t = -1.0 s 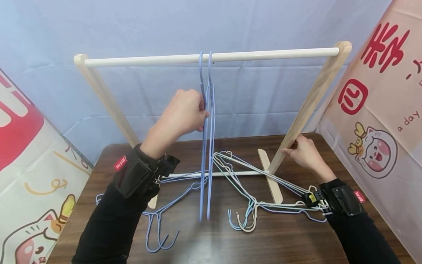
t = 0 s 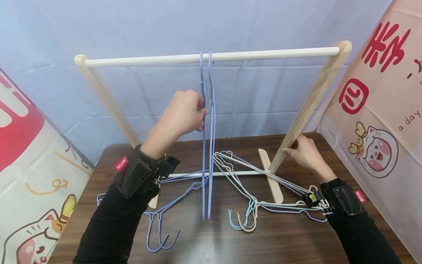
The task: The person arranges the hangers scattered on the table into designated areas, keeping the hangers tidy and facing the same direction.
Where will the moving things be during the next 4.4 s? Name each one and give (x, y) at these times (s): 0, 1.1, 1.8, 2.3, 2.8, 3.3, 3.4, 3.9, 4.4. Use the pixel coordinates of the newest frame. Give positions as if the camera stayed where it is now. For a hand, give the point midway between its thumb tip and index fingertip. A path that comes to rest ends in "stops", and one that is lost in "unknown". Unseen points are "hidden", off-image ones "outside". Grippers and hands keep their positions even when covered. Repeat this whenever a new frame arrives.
left hand: (212, 114) (198, 125) (188, 145) (182, 161) (174, 181) (165, 198) (164, 201) (160, 210) (159, 211)

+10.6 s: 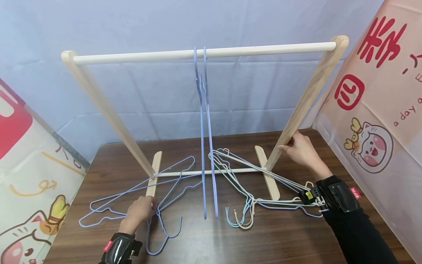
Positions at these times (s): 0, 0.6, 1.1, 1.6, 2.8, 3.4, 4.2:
blue wire hanger: (158, 204) (158, 204) (158, 204) (158, 203) (153, 189) (148, 188) (146, 186)
left hand: (158, 210) (158, 210) (158, 210) (158, 206) (156, 193) (151, 188) (153, 185)

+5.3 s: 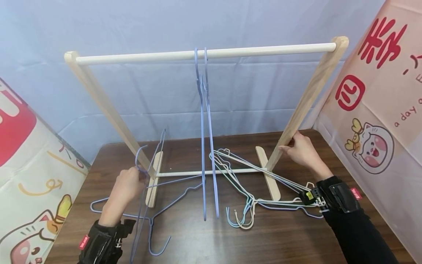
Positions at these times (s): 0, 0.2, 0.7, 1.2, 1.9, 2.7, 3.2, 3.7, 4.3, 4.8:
blue wire hanger: (147, 180) (147, 177) (148, 172) (153, 162) (161, 154) (167, 141) (172, 131) (178, 126) (185, 124) (192, 127)
left hand: (151, 178) (151, 177) (149, 173) (156, 162) (165, 155) (172, 137) (175, 125) (183, 113) (189, 108) (196, 108)

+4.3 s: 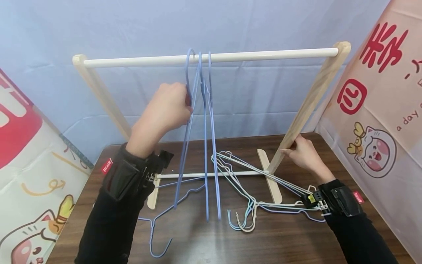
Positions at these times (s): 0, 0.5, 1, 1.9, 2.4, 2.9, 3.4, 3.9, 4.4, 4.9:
blue wire hanger: (189, 126) (195, 129) (199, 135) stops
left hand: (192, 110) (199, 110) (204, 111) (200, 114) (191, 120) (180, 131) (177, 150) (172, 166) (166, 184) (158, 204)

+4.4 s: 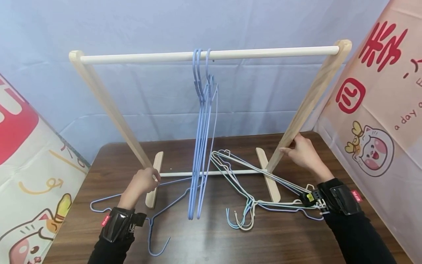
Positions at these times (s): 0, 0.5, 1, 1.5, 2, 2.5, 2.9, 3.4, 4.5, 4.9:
blue wire hanger: (155, 215) (155, 215) (155, 215) (155, 215) (155, 215) (155, 214) (155, 214) (155, 214) (158, 209) (158, 203)
left hand: (164, 183) (156, 203) (153, 215) (153, 220) (152, 220) (152, 220) (152, 219) (152, 219) (156, 215) (156, 209)

